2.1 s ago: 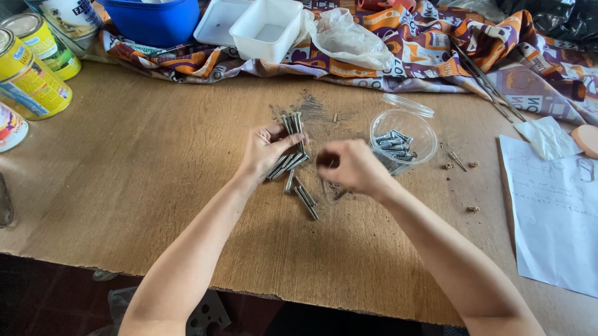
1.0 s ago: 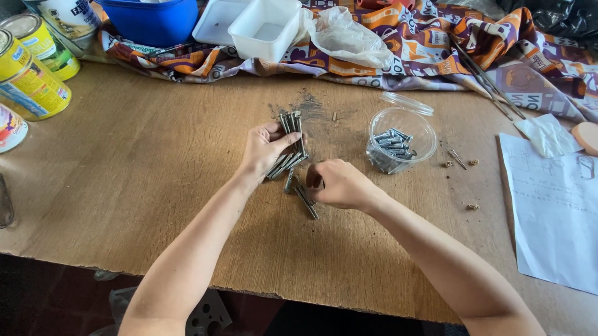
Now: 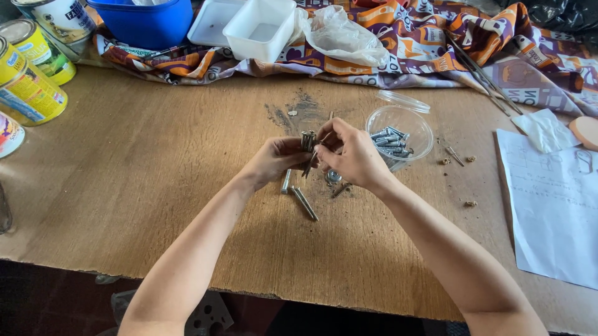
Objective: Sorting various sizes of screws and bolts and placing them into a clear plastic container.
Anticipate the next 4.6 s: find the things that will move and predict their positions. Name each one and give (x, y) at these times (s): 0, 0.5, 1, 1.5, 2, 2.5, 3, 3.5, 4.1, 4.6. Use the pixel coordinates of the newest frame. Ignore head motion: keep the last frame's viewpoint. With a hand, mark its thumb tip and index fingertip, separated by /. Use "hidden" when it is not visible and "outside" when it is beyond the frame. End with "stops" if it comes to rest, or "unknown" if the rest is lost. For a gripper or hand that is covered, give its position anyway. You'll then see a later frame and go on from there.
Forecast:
bundle of long dark bolts: (307, 146) (302, 142) (287, 131) (304, 145) (296, 140) (288, 133) (352, 170) (382, 186) (389, 188) hidden
long dark bolt: hidden hidden (317, 211) (311, 160) hidden hidden hidden hidden hidden hidden
long dark bolt: (305, 203) (305, 203) (305, 203) (305, 203) (305, 203) (305, 183) (400, 183) hidden hidden hidden
left hand: (311, 158)/(316, 144) (307, 153)/(309, 141) (298, 135)/(296, 131) (310, 152)/(310, 149) (307, 152)/(304, 141) (302, 140)/(297, 134) (362, 182)/(360, 175) (386, 198)/(387, 192) (394, 203)/(395, 198) (383, 207)/(391, 178)
right hand: (317, 152)/(316, 142) (312, 151)/(320, 145) (307, 204)/(309, 194) (319, 146)/(319, 141) (314, 160)/(316, 157) (301, 198)/(315, 193) (393, 179)/(399, 165) (392, 175)/(402, 168) (383, 188)/(391, 184) (377, 189)/(383, 184)

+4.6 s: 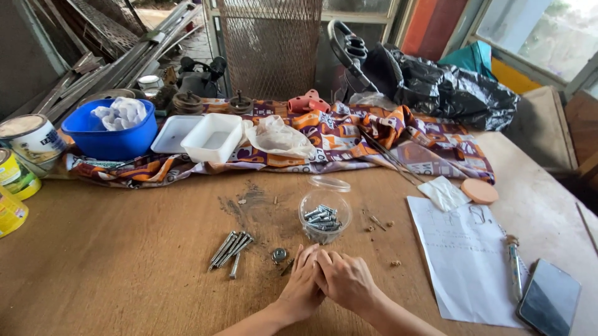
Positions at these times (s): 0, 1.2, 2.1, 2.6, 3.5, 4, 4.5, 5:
bundle of long dark bolts: hidden (317, 265) (303, 255) (297, 254) (298, 251) (317, 269) (304, 252) (302, 251)
thin rubber band: hidden hidden hidden (320, 250) (319, 251) (342, 250) (320, 252) (319, 249)
left hand: (327, 280)/(329, 252) (331, 271)/(324, 284) (325, 261)/(320, 265) (318, 260)/(321, 259) (314, 255)/(317, 254) (328, 283)/(332, 284) (322, 258)/(322, 261) (320, 258)/(317, 266)
right hand: (313, 264)/(320, 259) (378, 220)/(371, 229) (322, 262)/(318, 249) (324, 254)/(322, 252) (324, 261)/(319, 256) (352, 234)/(350, 233) (325, 259)/(319, 252) (333, 259)/(324, 250)

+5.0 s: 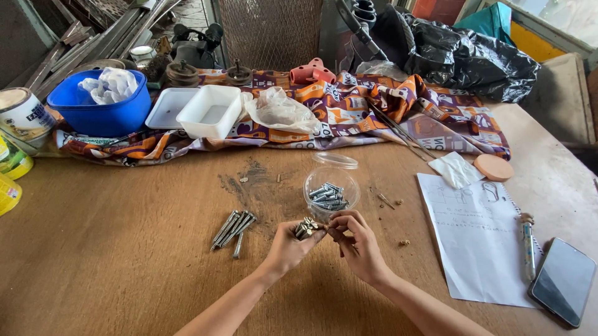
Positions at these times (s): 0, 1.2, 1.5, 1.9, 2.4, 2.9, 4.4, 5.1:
bundle of long dark bolts: (306, 229) (303, 229) (307, 233) (319, 248) (315, 241) (318, 252) (306, 228) (325, 244)
thin rubber band: (323, 227) (325, 233) (323, 232) (331, 233) (334, 225) (320, 245) (333, 219) (319, 245)
left hand: (324, 235)/(322, 243) (324, 238)/(318, 246) (326, 243)/(319, 246) (331, 266)/(334, 256) (331, 249)/(330, 252) (333, 270)/(320, 269) (318, 234)/(321, 231) (315, 253)/(322, 236)
right hand: (338, 237)/(329, 228) (341, 230)/(339, 219) (328, 241)/(321, 229) (335, 236)/(333, 223) (335, 238)/(333, 220) (322, 254)/(318, 241) (336, 229)/(326, 209) (322, 255)/(322, 237)

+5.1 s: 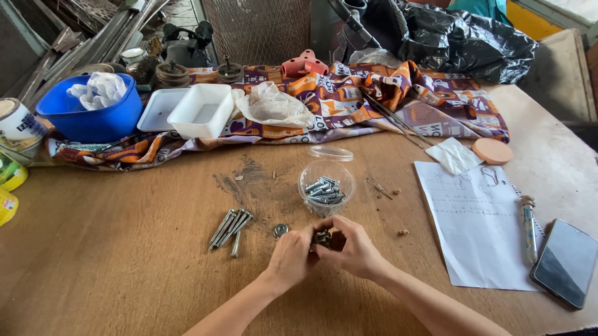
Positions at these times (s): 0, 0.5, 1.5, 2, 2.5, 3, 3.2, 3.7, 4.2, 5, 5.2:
bundle of long dark bolts: (321, 238) (304, 222) (310, 230) (306, 223) (310, 227) (320, 238) (315, 240) (310, 238) (308, 232) (316, 227) (315, 230)
thin rubber band: (315, 239) (313, 224) (327, 224) (325, 220) (320, 221) (326, 231) (322, 233) (314, 227) hidden hidden hidden
left hand: (312, 248)/(318, 230) (324, 236)/(316, 235) (322, 235)/(319, 239) (330, 224)/(314, 243) (319, 235)/(314, 232) (316, 238)/(310, 236) (322, 239)/(314, 241) (316, 235)/(313, 232) (325, 240)/(322, 227) (318, 225)/(315, 231) (318, 228)/(314, 230)
right hand: (318, 249)/(318, 231) (319, 247)/(315, 233) (342, 222)/(343, 228) (348, 221)/(338, 223) (329, 226)/(318, 212) (327, 233)/(319, 228) (321, 240)/(319, 233) (319, 243)/(314, 225) (322, 236)/(315, 224) (321, 231)/(314, 218) (321, 238)/(320, 221)

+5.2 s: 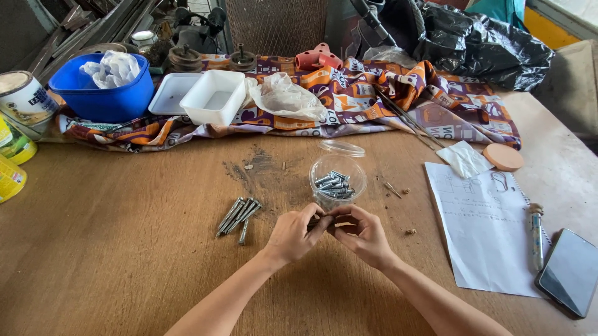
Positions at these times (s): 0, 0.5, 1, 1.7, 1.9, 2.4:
bundle of long dark bolts: (327, 222) (327, 206) (332, 220) (325, 225) stops
clear plastic container of silver bolts: (337, 182) (337, 182) (337, 182) (327, 186) (324, 188) (329, 196)
left hand: (328, 221)/(323, 223) (307, 195)/(303, 188) (312, 202)/(309, 191) (316, 203)/(320, 204) (316, 206)/(315, 208) (322, 214)/(321, 218)
right hand: (331, 231)/(330, 214) (340, 216)/(343, 202) (335, 225)/(338, 220) (337, 225)/(336, 224) (345, 194)/(340, 186) (334, 204)/(317, 189)

